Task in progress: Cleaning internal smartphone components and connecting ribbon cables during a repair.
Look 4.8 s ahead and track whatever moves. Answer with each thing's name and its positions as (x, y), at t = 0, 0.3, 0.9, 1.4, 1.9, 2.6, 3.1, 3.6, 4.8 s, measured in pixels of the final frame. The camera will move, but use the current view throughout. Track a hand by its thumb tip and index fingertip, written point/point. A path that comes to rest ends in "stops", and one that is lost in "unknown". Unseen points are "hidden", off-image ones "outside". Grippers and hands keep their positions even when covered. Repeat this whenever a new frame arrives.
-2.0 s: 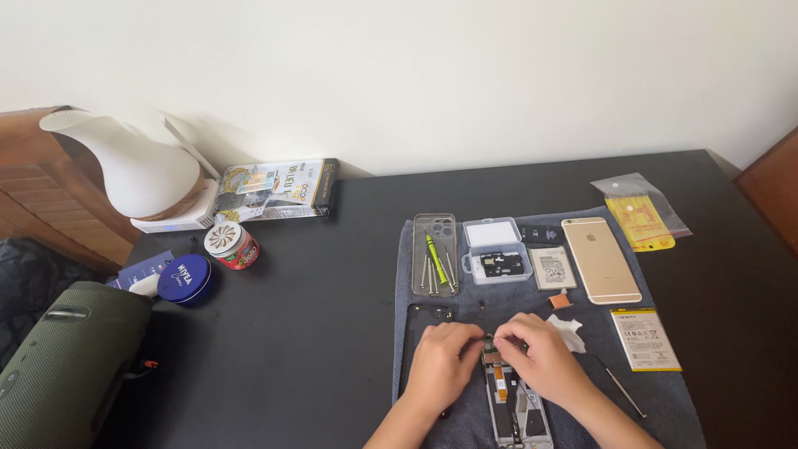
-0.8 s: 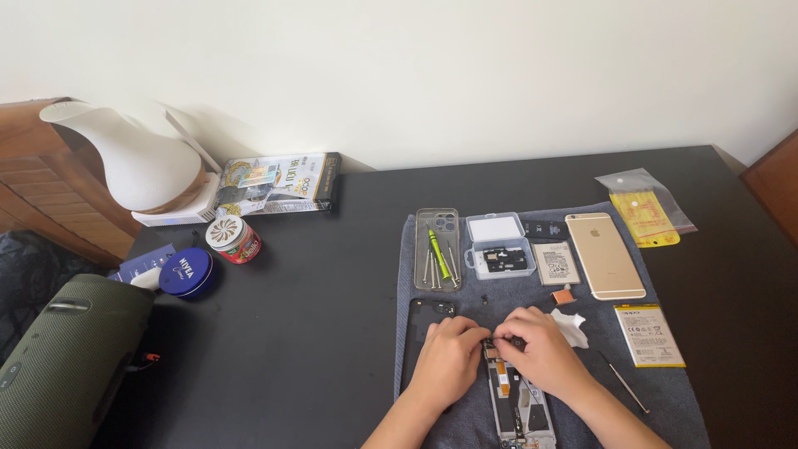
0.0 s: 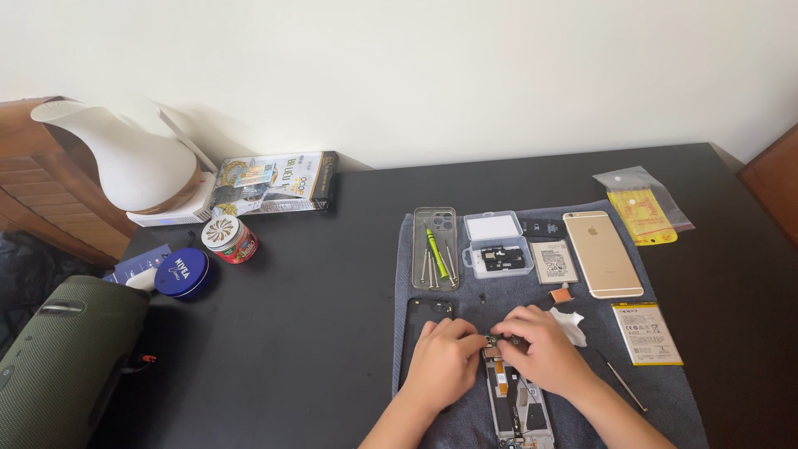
left hand: (474, 346)/(484, 346) (473, 349)/(483, 351) (481, 350)/(481, 354) (473, 349)/(470, 358) (480, 346)/(476, 355) (475, 352)/(474, 362) (475, 355)/(482, 357) (474, 359)/(480, 359) (508, 349)/(506, 337)
right hand: (499, 342)/(493, 336) (505, 337)/(497, 336) (511, 338)/(498, 337) (512, 338)/(501, 338) (504, 348)/(494, 351) (500, 353)/(506, 359) (512, 332)/(503, 329) (506, 320)/(501, 312) (506, 342)/(501, 354)

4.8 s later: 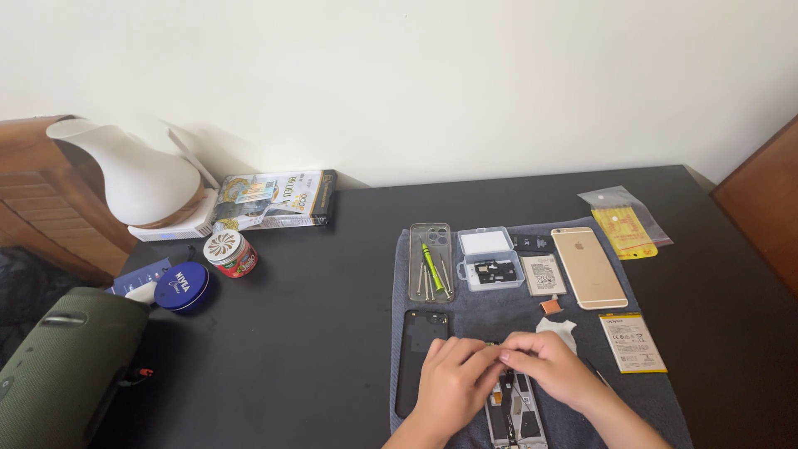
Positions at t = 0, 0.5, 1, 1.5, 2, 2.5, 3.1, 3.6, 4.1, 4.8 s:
white cleaning wipe: (557, 332) (554, 336) (514, 349) (503, 358) stops
left hand: (502, 360)/(500, 348) (494, 364)/(496, 357) (496, 365)/(497, 357) (499, 365)/(501, 358) (505, 372)/(506, 358) (504, 367)/(500, 361) (504, 367)/(502, 358) (506, 374)/(507, 364) (503, 377)/(500, 373) (502, 370)/(496, 367)
right hand: (500, 354)/(496, 366) (556, 326)/(574, 333) (511, 361)/(504, 351) (507, 369)/(511, 367) (509, 368)/(511, 365) (506, 375)/(504, 369) (510, 366)/(511, 361) stops

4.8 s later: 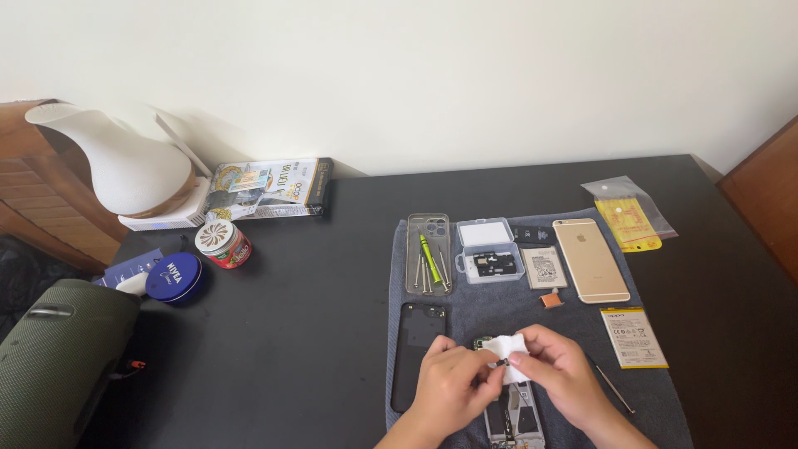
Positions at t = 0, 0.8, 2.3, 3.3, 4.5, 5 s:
white cleaning wipe: (507, 354) (507, 357) (564, 327) stops
left hand: (502, 365)/(495, 363) (496, 370)/(494, 365) (497, 368)/(493, 366) (495, 365)/(496, 367) (472, 345)/(477, 346) (482, 356)/(485, 355)
right hand: (511, 357)/(509, 351) (516, 359)/(509, 357) (501, 372)/(496, 360) (503, 369)/(495, 365) (501, 352)/(502, 347) (501, 350)/(494, 341)

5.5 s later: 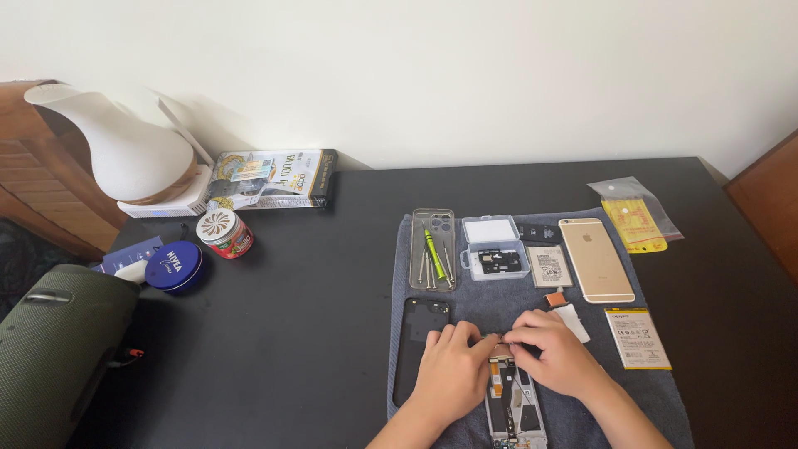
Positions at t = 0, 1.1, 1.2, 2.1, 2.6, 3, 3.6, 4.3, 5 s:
left hand: (483, 354)/(494, 343) (482, 355)/(494, 343) (481, 358)/(494, 342) (484, 358)/(492, 343) (481, 355)/(479, 359) (476, 351)/(472, 360) stops

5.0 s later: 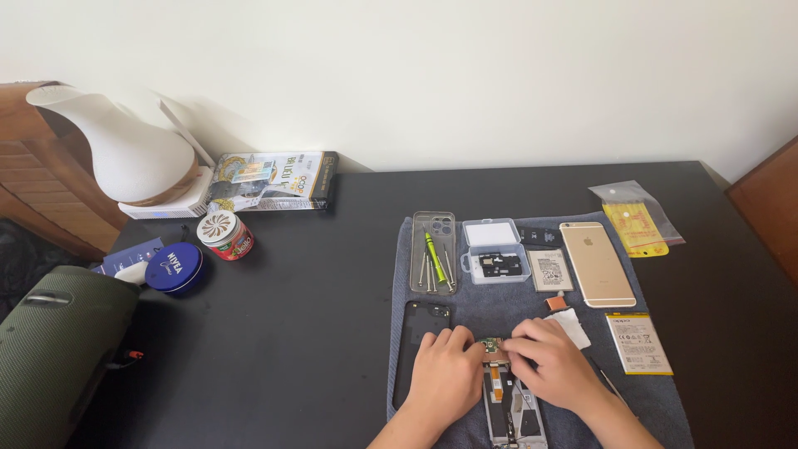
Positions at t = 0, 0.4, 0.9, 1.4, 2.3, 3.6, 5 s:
white cleaning wipe: (570, 328) (570, 328) (560, 332) (531, 357) (519, 348) (507, 361) (518, 344)
left hand: (474, 357)/(470, 364) (473, 358)/(469, 363) (469, 351)/(469, 351) (511, 383)/(518, 364) (469, 348)/(473, 346) (488, 360)/(472, 354) (488, 361)/(474, 354)
right hand: (510, 351)/(501, 352) (513, 350)/(508, 351) (556, 335)/(567, 323) (524, 355)/(515, 354) (528, 354)/(535, 369) (520, 365)/(528, 378) (525, 350)/(532, 364)

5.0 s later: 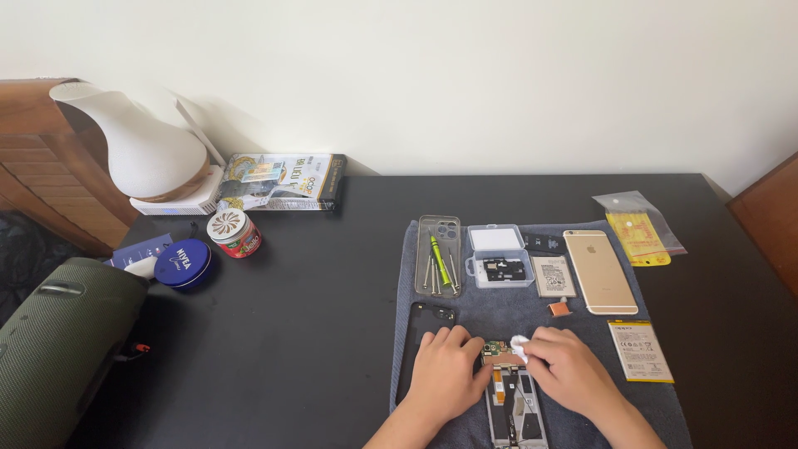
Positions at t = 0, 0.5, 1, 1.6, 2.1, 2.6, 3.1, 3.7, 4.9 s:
white cleaning wipe: (520, 347) (510, 347) (502, 345) (485, 356) (489, 353) (495, 358) (500, 350) (519, 344) (487, 350)
right hand: (527, 354)/(533, 368) (517, 356)/(511, 357) (514, 352)/(509, 358) (498, 364)/(493, 370) (504, 356)/(505, 367) (509, 362)/(510, 373) (513, 357)/(508, 362) (531, 345)/(534, 359) (499, 355)/(493, 361)

